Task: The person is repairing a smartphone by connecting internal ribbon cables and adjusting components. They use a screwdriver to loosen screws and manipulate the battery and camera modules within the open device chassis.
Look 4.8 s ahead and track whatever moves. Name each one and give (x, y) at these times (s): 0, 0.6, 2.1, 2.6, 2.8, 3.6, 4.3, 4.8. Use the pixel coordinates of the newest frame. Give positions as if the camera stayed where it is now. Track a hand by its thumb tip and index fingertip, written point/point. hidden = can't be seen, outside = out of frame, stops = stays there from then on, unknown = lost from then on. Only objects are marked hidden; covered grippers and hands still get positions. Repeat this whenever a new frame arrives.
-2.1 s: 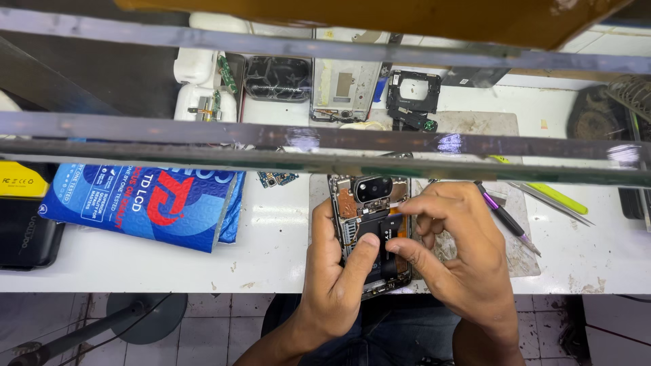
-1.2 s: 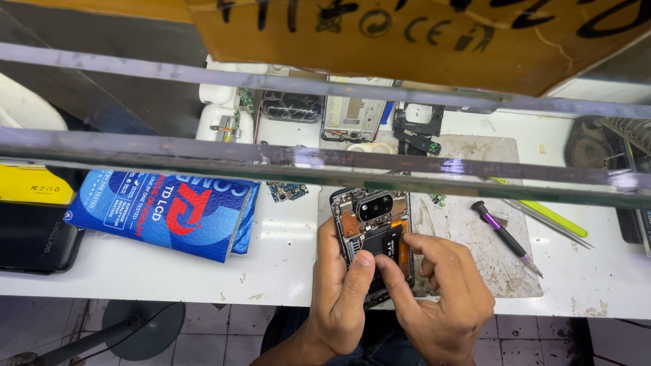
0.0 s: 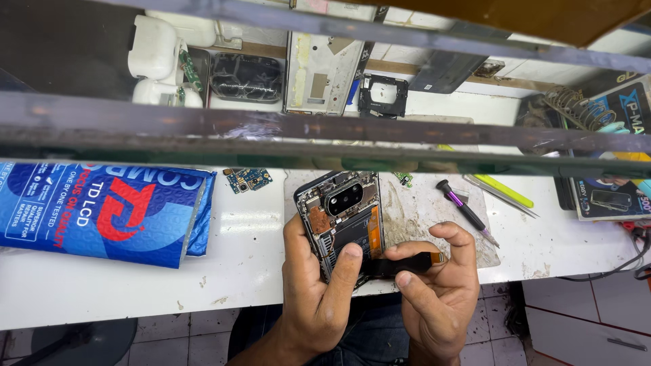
opened smartphone chassis: (344, 228) (344, 229) (338, 211) (335, 213) (336, 212) (336, 217) (344, 217) (356, 217)
black flex ribbon cable: (405, 264) (410, 272) (392, 266) (401, 308) (401, 308) (393, 253) (388, 245) (446, 230)
left hand: (352, 250)/(336, 208) (352, 252)/(333, 208) (359, 248)/(321, 194) (359, 247)/(320, 196) (357, 248)/(316, 191) (353, 247)/(319, 190) (353, 249)/(326, 182) (360, 249)/(297, 171)
right hand: (404, 275)/(435, 227) (417, 285)/(448, 236) (403, 262)/(405, 228) (375, 268)/(372, 256) (371, 260)/(373, 255) (417, 259)/(416, 245) (388, 221)/(386, 202) (452, 197)/(439, 198)

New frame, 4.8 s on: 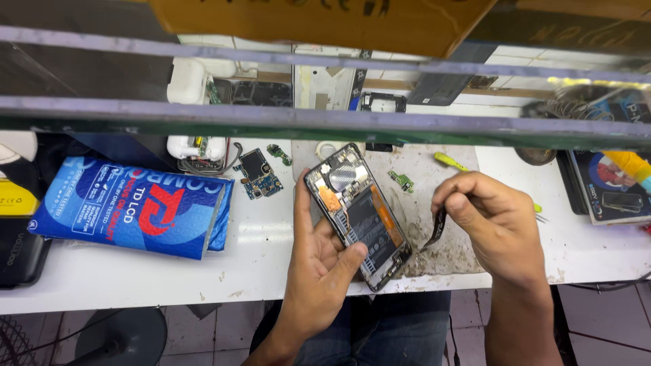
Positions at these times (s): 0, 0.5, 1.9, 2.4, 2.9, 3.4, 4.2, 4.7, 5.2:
opened smartphone chassis: (358, 216) (369, 226) (379, 243) (381, 250) stops
black flex ribbon cable: (438, 224) (425, 200) (439, 198) stops
left hand: (362, 244)/(305, 176) (362, 252)/(337, 187) (366, 264)/(353, 198) (368, 264)/(345, 205) (368, 267)/(341, 210) (368, 267)/(352, 208) (368, 269)/(335, 206) (366, 270)/(350, 205) (370, 266)/(348, 197)
right hand: (448, 196)/(437, 198) (426, 202)/(435, 188) (415, 255)/(415, 235) (417, 259)/(416, 239) (418, 258)/(418, 240) (418, 260)/(418, 240) (418, 260)/(418, 241) (417, 260)/(417, 240) (417, 254)/(414, 238)

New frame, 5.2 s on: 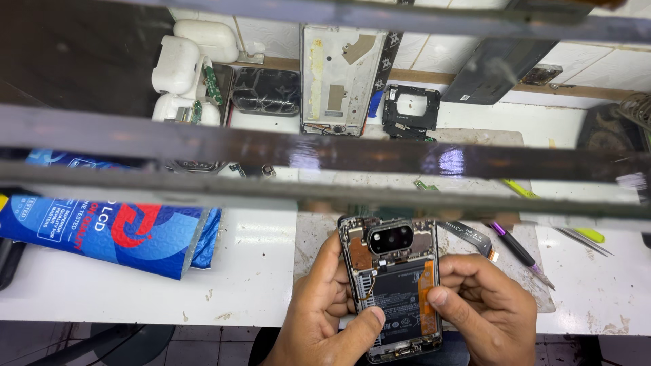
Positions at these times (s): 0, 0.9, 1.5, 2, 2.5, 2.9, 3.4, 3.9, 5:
opened smartphone chassis: (391, 285) (395, 240) (396, 242) (387, 245) (381, 263) (386, 276) (393, 271) (381, 283) (347, 266)
black flex ribbon cable: (468, 234) (468, 234) (468, 234) (468, 234) (468, 234) (468, 234) (468, 234) (468, 218) (475, 212)
purple and black screwdriver: (514, 245) (514, 245) (514, 245) (514, 245) (514, 245) (514, 245) (509, 247) (489, 228) (514, 236)
left hand: (376, 309)/(356, 220) (404, 319)/(337, 198) (404, 329)/(339, 202) (366, 287)/(330, 194) (353, 298)/(280, 204) (361, 305)/(331, 233) (370, 319)/(393, 226) (352, 327)/(376, 228) (324, 290)/(317, 231)
right hand: (436, 290)/(434, 270) (440, 276)/(438, 231) (441, 279)/(442, 233) (434, 255)/(425, 211) (432, 228)/(411, 210) (431, 257)/(424, 236) (481, 242)/(491, 219) (467, 223)/(480, 217) (355, 254)/(348, 236)

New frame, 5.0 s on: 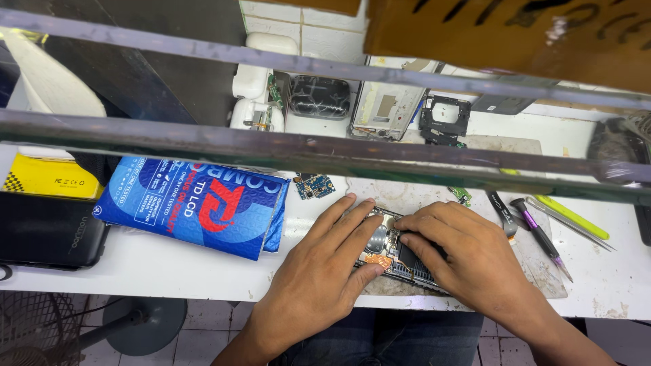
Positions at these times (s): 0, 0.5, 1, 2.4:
opened smartphone chassis: (402, 251) (421, 256) (427, 259) (432, 261)
left hand: (383, 271)/(375, 219) (375, 257)/(377, 220) (381, 258)/(383, 216) (358, 241)/(372, 208)
right hand: (406, 241)/(400, 225) (484, 248)/(481, 231) (491, 287)/(494, 266) (556, 251)/(562, 240)

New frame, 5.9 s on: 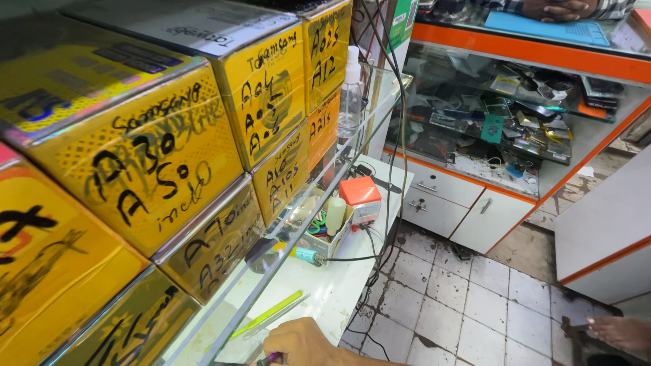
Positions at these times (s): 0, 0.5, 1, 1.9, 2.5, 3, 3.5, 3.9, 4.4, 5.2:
purple and black screwdriver: (271, 359) (255, 353) (243, 341) outside outside outside outside outside outside outside
right hand: (269, 361)/(281, 354) outside/(265, 357) (247, 353)/(253, 336) outside outside outside outside outside outside outside

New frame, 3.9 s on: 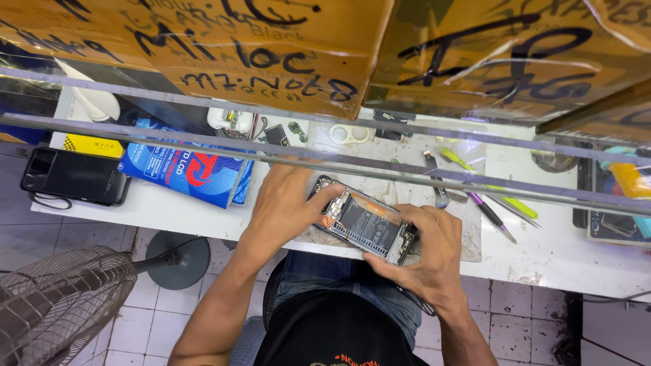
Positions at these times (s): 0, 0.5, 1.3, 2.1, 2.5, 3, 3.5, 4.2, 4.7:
opened smartphone chassis: (363, 220) (319, 193) (354, 209) (356, 213) (359, 216) (365, 217) (352, 218) (354, 219) (361, 212)
purple and black screwdriver: (488, 211) (488, 211) (482, 254) (444, 277) (449, 275) (457, 269) (470, 228) (469, 208) (469, 208)
left hand: (337, 187)/(326, 166) (340, 197)/(322, 166) (380, 218)/(352, 169) (380, 223)/(350, 194) (381, 225)/(358, 204) (383, 227)/(368, 208) (372, 219)/(363, 188) (350, 217)/(348, 181) (313, 217)/(313, 197)
right hand: (368, 256)/(402, 215) (357, 249)/(393, 221) (446, 239)/(471, 235) (403, 245)/(441, 244) (408, 245)/(443, 243) (412, 237)/(446, 238) (447, 205)/(475, 199) (358, 269)/(398, 223) (380, 245)/(388, 193)

